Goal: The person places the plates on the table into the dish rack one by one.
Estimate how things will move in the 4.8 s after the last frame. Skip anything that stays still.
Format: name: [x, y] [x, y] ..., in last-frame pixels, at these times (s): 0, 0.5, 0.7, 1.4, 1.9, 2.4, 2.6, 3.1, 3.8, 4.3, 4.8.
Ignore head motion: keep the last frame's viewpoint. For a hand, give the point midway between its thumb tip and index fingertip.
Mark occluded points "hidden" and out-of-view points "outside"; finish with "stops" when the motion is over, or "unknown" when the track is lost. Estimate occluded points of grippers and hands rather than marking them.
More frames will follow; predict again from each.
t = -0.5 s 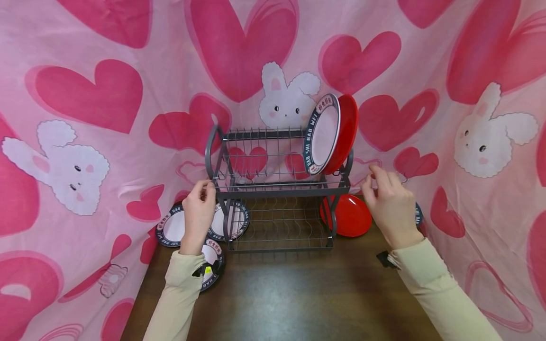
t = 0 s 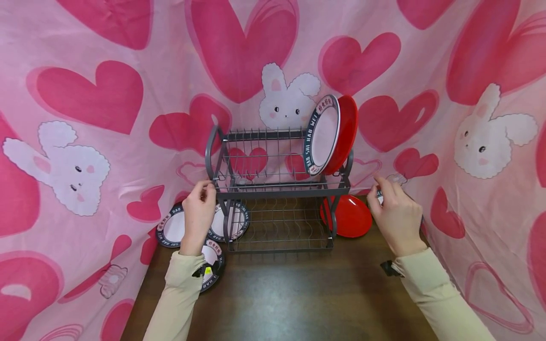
right hand: [377, 183] [380, 192] [380, 194] [380, 204] [380, 209] [380, 215] [379, 217] [376, 221] [375, 228] [371, 233] [369, 235]

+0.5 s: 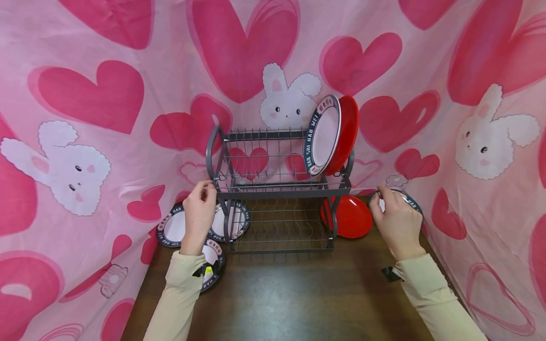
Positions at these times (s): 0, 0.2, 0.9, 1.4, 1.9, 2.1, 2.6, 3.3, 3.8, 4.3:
right hand: [381, 192] [381, 195] [381, 204] [381, 210] [381, 216] [380, 218] [377, 221] [375, 229] [372, 233] [369, 235]

